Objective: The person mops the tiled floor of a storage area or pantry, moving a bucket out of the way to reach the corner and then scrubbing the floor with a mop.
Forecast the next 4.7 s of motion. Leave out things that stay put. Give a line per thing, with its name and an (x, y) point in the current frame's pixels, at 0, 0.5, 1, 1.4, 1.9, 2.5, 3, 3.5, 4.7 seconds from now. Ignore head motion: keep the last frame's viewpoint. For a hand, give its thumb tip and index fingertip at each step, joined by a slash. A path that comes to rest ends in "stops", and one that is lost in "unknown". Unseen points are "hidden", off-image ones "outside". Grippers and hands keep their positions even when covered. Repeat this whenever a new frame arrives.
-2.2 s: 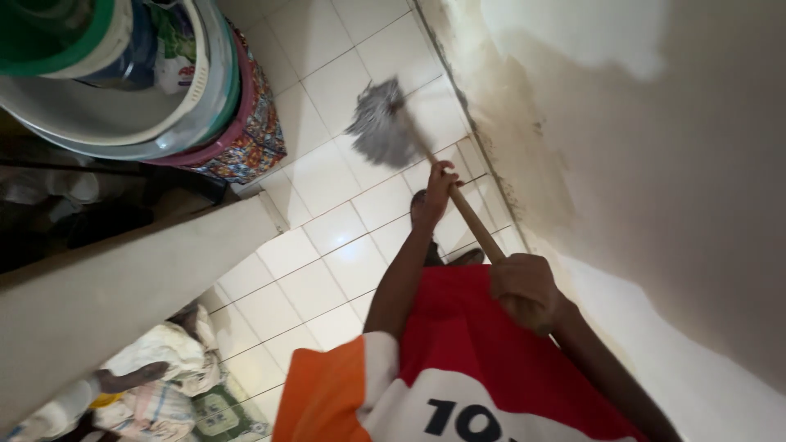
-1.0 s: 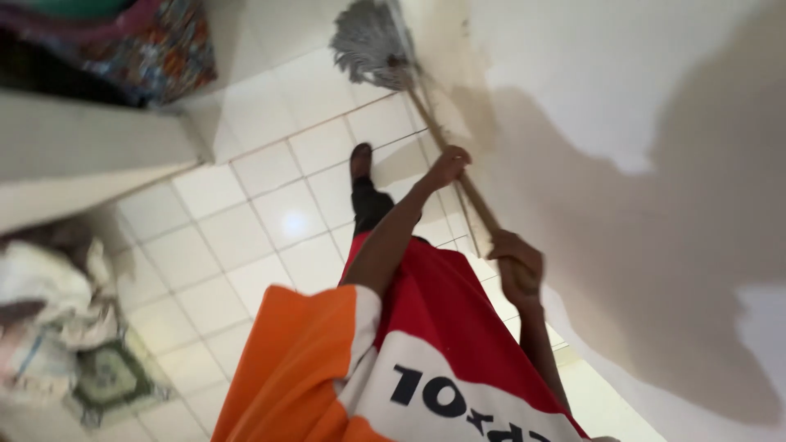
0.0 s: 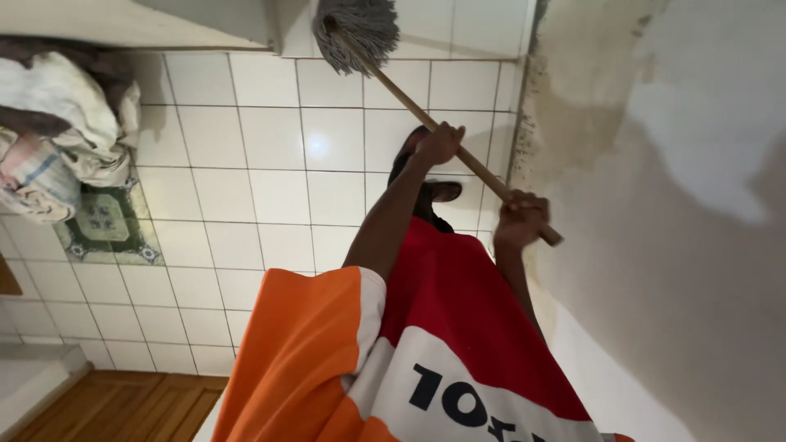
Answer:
grey string mop with wooden handle: (411, 106) (375, 131) (428, 132) (497, 133) (516, 151) (474, 116) (491, 31) (487, 67) (380, 87)
left hand: (455, 144)/(459, 131) (435, 147)/(436, 139) (486, 158)/(481, 151) (520, 173)/(522, 164) (519, 173)/(512, 168) (490, 130)/(488, 133) (504, 61)/(502, 63) (508, 117)/(506, 120) (423, 110)/(406, 96)
right hand: (534, 201)/(525, 208) (509, 184)/(502, 186) (570, 224)/(557, 227) (571, 267)/(561, 268) (603, 283)/(609, 263) (769, 417)/(695, 407) (711, 404)/(667, 379) (588, 208)/(559, 233) (523, 147)/(505, 161)

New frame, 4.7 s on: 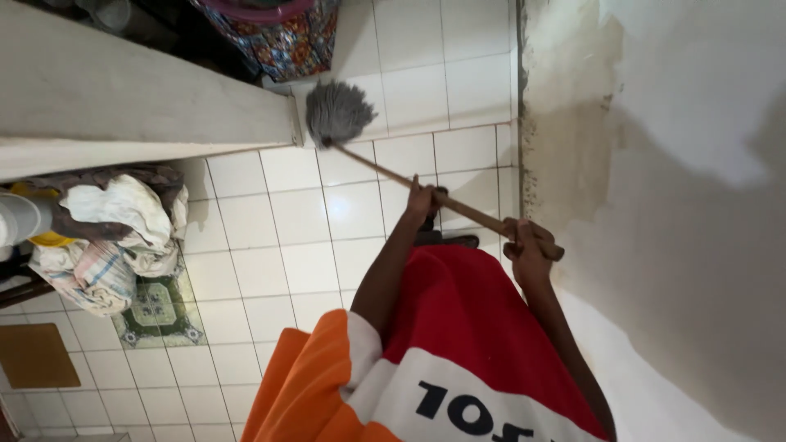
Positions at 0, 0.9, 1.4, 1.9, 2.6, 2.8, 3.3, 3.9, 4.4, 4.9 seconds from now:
grey string mop with wooden handle: (395, 177) (467, 128) (509, 122) (534, 167) (437, 188) (413, 204) (465, 245) (558, 256) (509, 273) (498, 235)
left hand: (435, 185)/(419, 174) (468, 150)/(468, 137) (512, 165)/(491, 145) (543, 199)/(537, 200) (469, 212)/(473, 206) (439, 214)/(441, 203) (488, 240)/(485, 229) (547, 256)/(543, 238) (511, 271)/(496, 252) (504, 225)/(492, 210)
right hand: (524, 218)/(512, 231) (466, 246)/(487, 257) (498, 230)/(503, 231) (573, 310)/(563, 315) (596, 272)/(579, 277) (533, 251)/(517, 252) (575, 332)/(565, 336) (598, 405)/(597, 415) outside (655, 405)/(641, 377)

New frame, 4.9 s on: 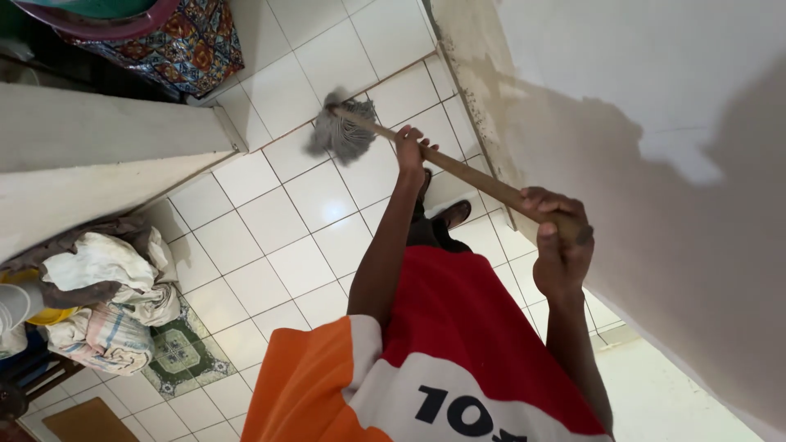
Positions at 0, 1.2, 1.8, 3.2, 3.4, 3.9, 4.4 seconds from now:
grey string mop with wooden handle: (387, 133) (467, 136) (356, 185) (496, 227) (479, 234) (395, 244) (403, 292)
left hand: (420, 135)/(410, 127) (505, 155)/(503, 163) (404, 188)/(403, 187) (544, 222)/(538, 235) (538, 240)/(532, 241) (452, 256)/(446, 248) (458, 273)/(455, 268)
right hand: (543, 223)/(534, 205) (651, 254)/(632, 279) (535, 224)/(534, 223) (700, 342)/(698, 345) (726, 325)/(713, 320) (530, 304)/(518, 297) (516, 381)/(511, 381)

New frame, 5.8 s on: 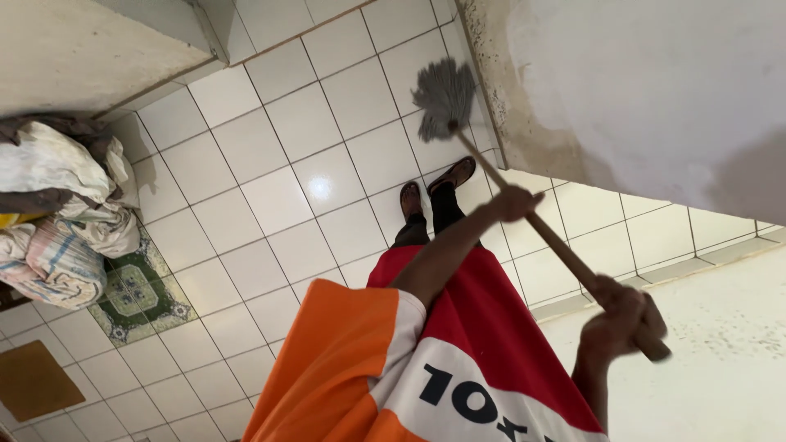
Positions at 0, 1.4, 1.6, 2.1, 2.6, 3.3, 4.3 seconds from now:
grey string mop with wooden handle: (488, 167) (471, 128) (473, 154) (414, 154) (349, 178) (453, 276) (431, 171)
left hand: (542, 201)/(529, 203) (526, 181)/(523, 179) (544, 187)/(532, 199) (475, 178)/(470, 180) (401, 182)/(395, 179) (502, 263)/(499, 257) (463, 196)/(455, 179)
right hand: (631, 296)/(606, 305) (581, 248)/(569, 240) (652, 269)/(638, 272) (587, 234)/(570, 238) (446, 209)/(445, 224) (566, 376)/(572, 384) (467, 264)/(470, 269)

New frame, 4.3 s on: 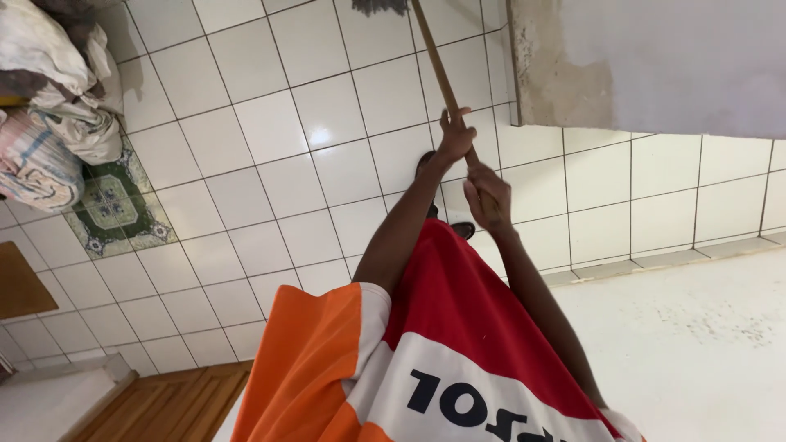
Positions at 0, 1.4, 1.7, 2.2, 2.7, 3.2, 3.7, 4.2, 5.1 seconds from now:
grey string mop with wooden handle: (443, 83) (524, 68) (530, 104) (547, 171) (501, 178) (454, 99) (468, 158) (528, 203) (418, 196)
left hand: (472, 130)/(467, 110) (531, 115)/(528, 103) (549, 155)/(538, 131) (576, 214)/(564, 215) (549, 219)/(522, 226) (498, 151)/(488, 148) (506, 192)/(501, 189) (580, 213)/(573, 214) (477, 201)/(474, 198)
right hand: (468, 181)/(470, 187) (525, 156)/(528, 159) (539, 206)/(544, 211) (667, 335)/(651, 328) (659, 346)/(635, 351) (542, 198)/(529, 199) (548, 262)/(546, 262) (742, 317)/(724, 331) (571, 228)/(564, 248)

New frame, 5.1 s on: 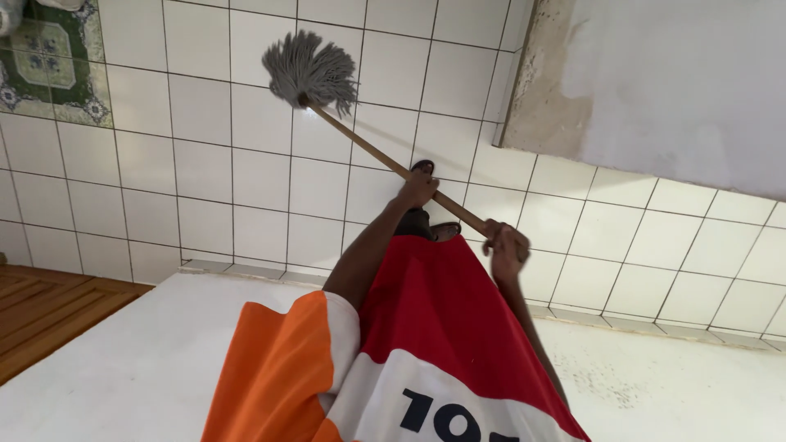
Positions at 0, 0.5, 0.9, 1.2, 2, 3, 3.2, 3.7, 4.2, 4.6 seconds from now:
grey string mop with wooden handle: (381, 156) (445, 164) (482, 125) (507, 112) (513, 154) (371, 145) (367, 164) (472, 74) outside outside
left hand: (435, 188)/(433, 185) (484, 197)/(482, 190) (491, 164)/(492, 159) (517, 169)/(516, 166) (529, 206)/(522, 211) (426, 168)/(421, 164) (426, 179)/(419, 173) (556, 89)/(538, 100) outside outside
right hand: (509, 227)/(496, 245) (569, 289)/(561, 302) (465, 267)/(476, 281) (481, 208)/(488, 218) (570, 305)/(552, 321) (513, 190)/(506, 197) (472, 200)/(465, 204) (717, 109)/(713, 119) unknown

